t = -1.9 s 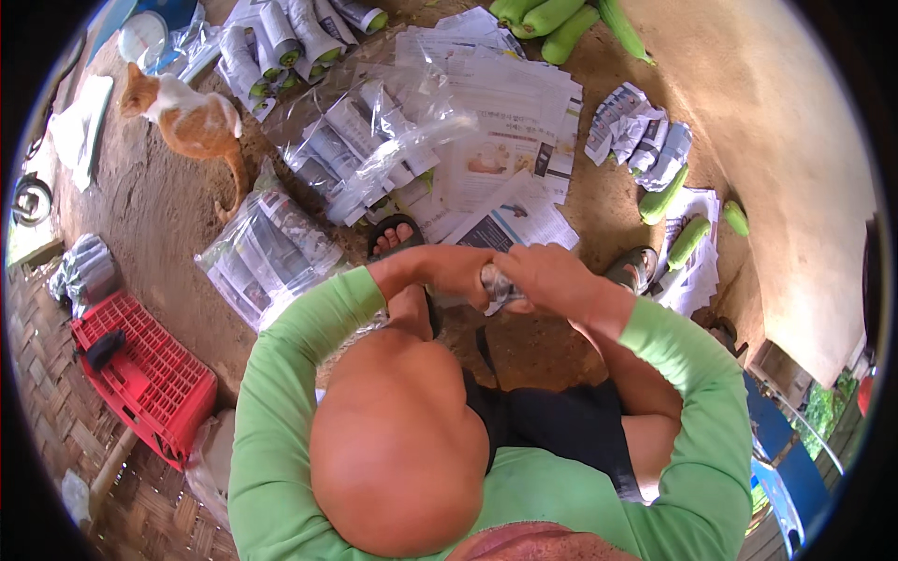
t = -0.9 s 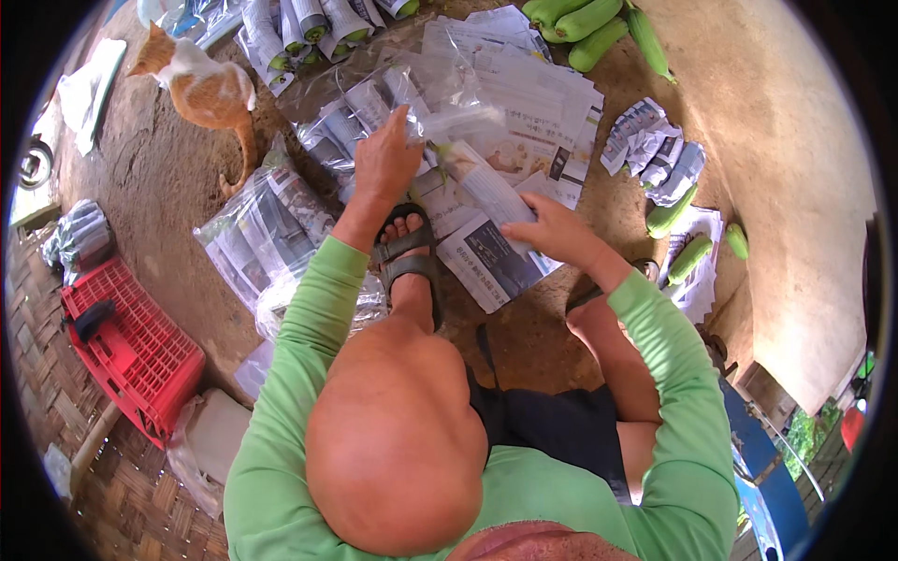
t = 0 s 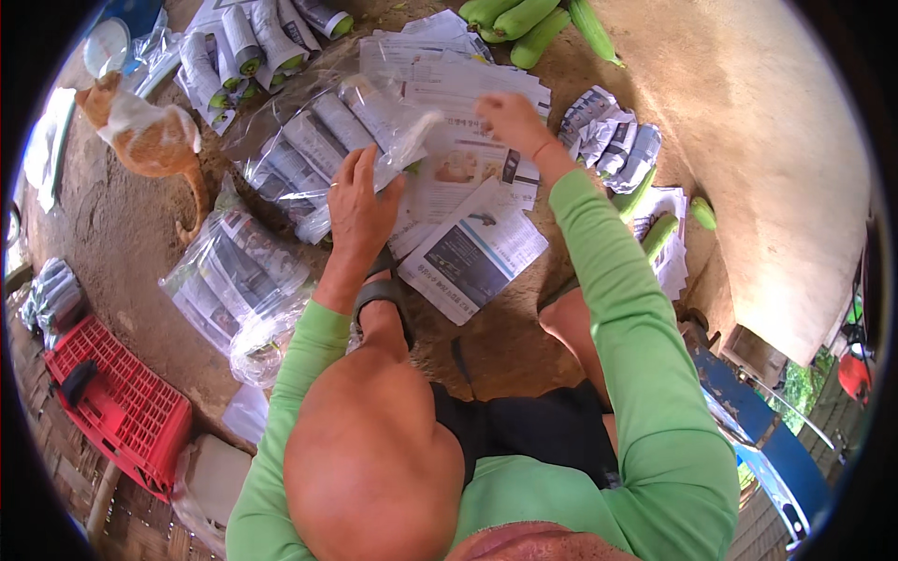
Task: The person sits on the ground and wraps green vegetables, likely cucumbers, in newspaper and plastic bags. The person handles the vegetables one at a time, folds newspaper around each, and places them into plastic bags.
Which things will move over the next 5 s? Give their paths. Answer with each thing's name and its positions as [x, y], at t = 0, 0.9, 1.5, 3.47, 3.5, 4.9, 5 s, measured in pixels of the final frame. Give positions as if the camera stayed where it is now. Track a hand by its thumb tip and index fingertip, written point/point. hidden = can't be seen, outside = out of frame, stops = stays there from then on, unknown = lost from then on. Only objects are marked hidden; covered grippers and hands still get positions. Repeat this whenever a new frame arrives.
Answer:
long green gourd: [540, 38] [514, 73] [440, 216] [439, 221] [437, 220] [421, 216] [421, 215]
newspaper sheet with dark blue advert: [473, 250] [473, 250] [473, 250] [473, 250] [473, 250] [499, 160] [498, 167]
left hand: [398, 180]/[373, 146] [436, 192]/[432, 182] [457, 240]/[447, 234] [447, 249]/[433, 232] [447, 248]/[432, 231] [437, 236]/[419, 228] [439, 236]/[425, 228]
right hand: [474, 108]/[476, 111] [496, 126]/[481, 131] [511, 185]/[519, 178] [492, 139]/[494, 114] [493, 147]/[494, 122] [505, 198]/[505, 193] [496, 208]/[497, 202]

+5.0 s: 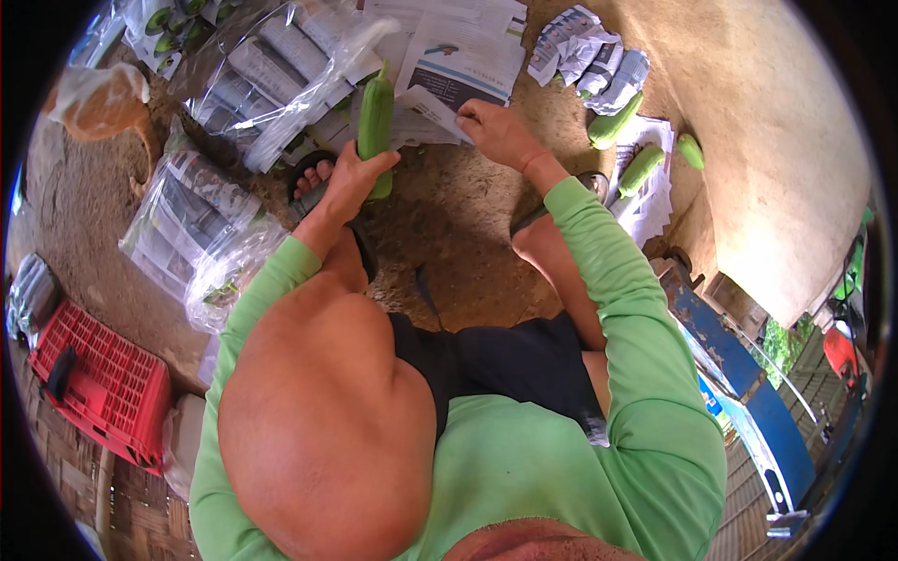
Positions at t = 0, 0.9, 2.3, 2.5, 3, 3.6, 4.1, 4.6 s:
newspaper sheet with dark blue advert: [459, 73] [450, 87] stops
left hand: [397, 154]/[383, 148] [392, 156]/[401, 136] [398, 155]/[403, 138] [398, 154]/[401, 137] [397, 154]/[398, 141] [398, 154]/[392, 138] [396, 148]/[371, 139] [387, 157]/[368, 136]
right hand: [460, 122]/[461, 117] [411, 153]/[409, 124] [422, 163]/[418, 127] [426, 167]/[418, 132] [433, 169]/[424, 137] [440, 176]/[430, 146] [451, 164]/[449, 154] [477, 150]/[476, 151]

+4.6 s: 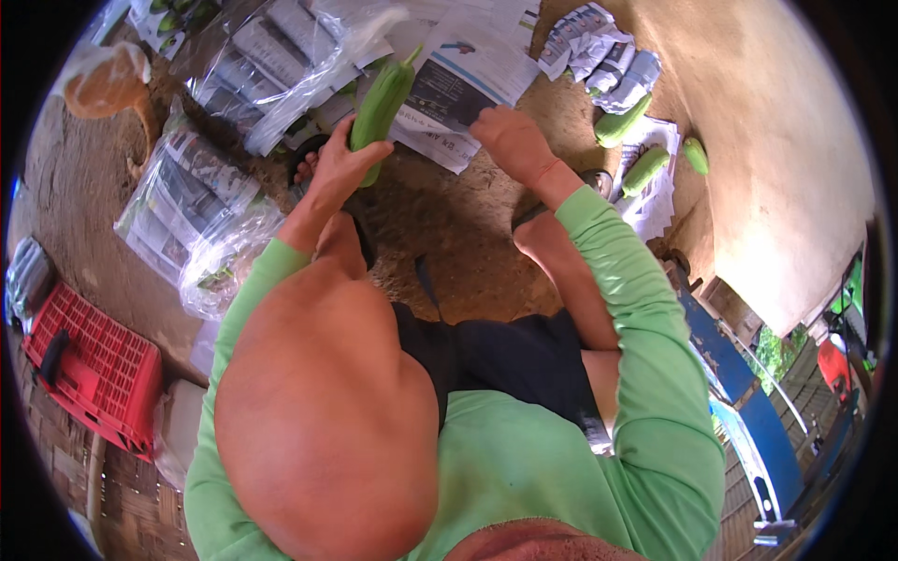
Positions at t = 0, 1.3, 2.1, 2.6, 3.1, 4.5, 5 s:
long green gourd: [379, 115] [454, 95] [462, 145] [400, 202] [426, 152] outside outside
newspaper sheet with dark blue advert: [463, 81] [472, 84] [462, 145] [400, 202] [426, 152] outside outside
left hand: [391, 144]/[372, 122] [447, 84]/[440, 69] [455, 168]/[467, 114] [405, 234]/[430, 207] [398, 162]/[407, 116] [248, 129]/[240, 113] unknown
right hand: [482, 141]/[481, 142] [492, 109]/[493, 87] [472, 159]/[472, 124] [456, 213]/[443, 172] [457, 189]/[453, 147] [536, 111]/[532, 91] [609, 169]/[612, 141]

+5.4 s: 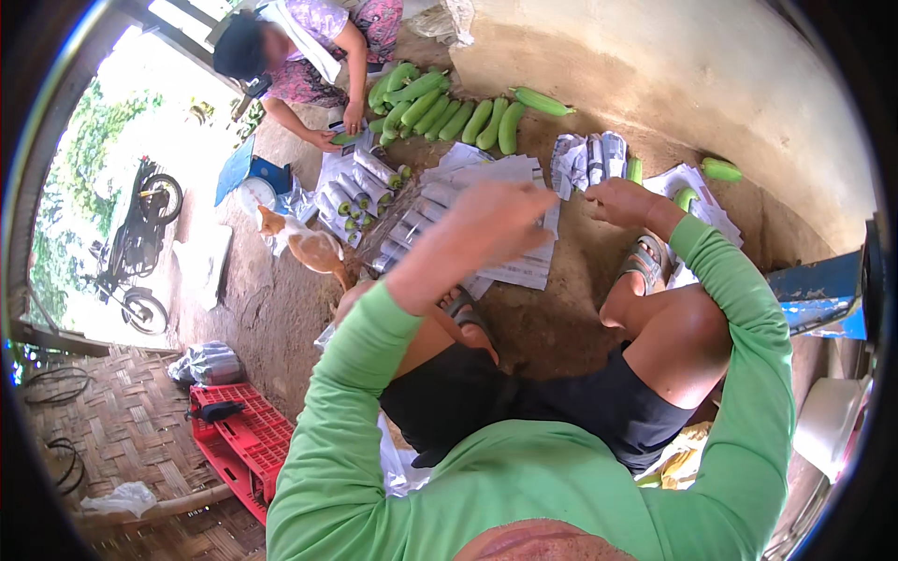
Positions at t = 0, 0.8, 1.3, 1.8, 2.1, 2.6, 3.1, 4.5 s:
left hand: [545, 237]/[545, 204] [545, 284]/[547, 275] [538, 301]/[542, 283] [534, 324]/[540, 301] [530, 324]/[536, 299] [554, 322]/[559, 301] [569, 285]/[567, 280] [570, 291]/[569, 286]

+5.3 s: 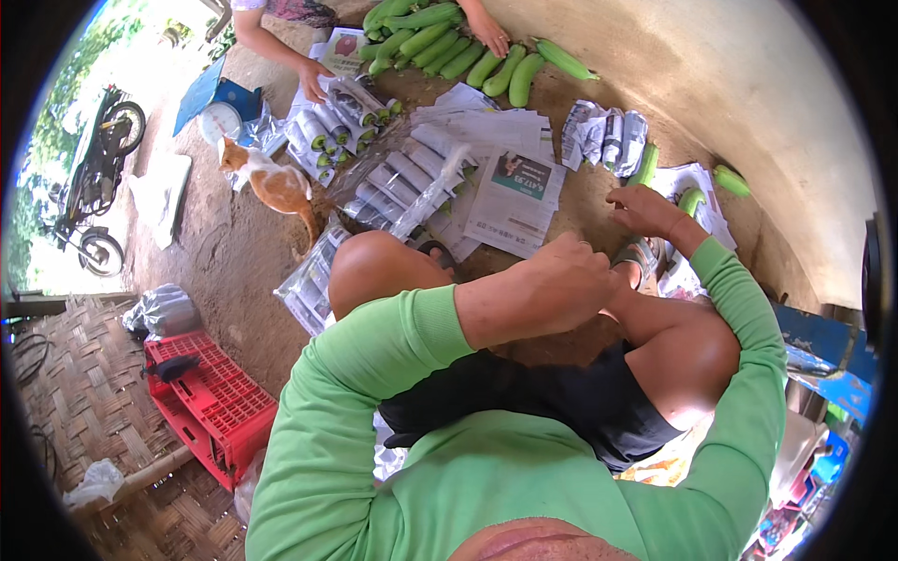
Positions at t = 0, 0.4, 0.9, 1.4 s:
left hand: [588, 305]/[593, 289] [593, 302]/[589, 293] [589, 300]/[582, 297] [565, 310]/[570, 296]

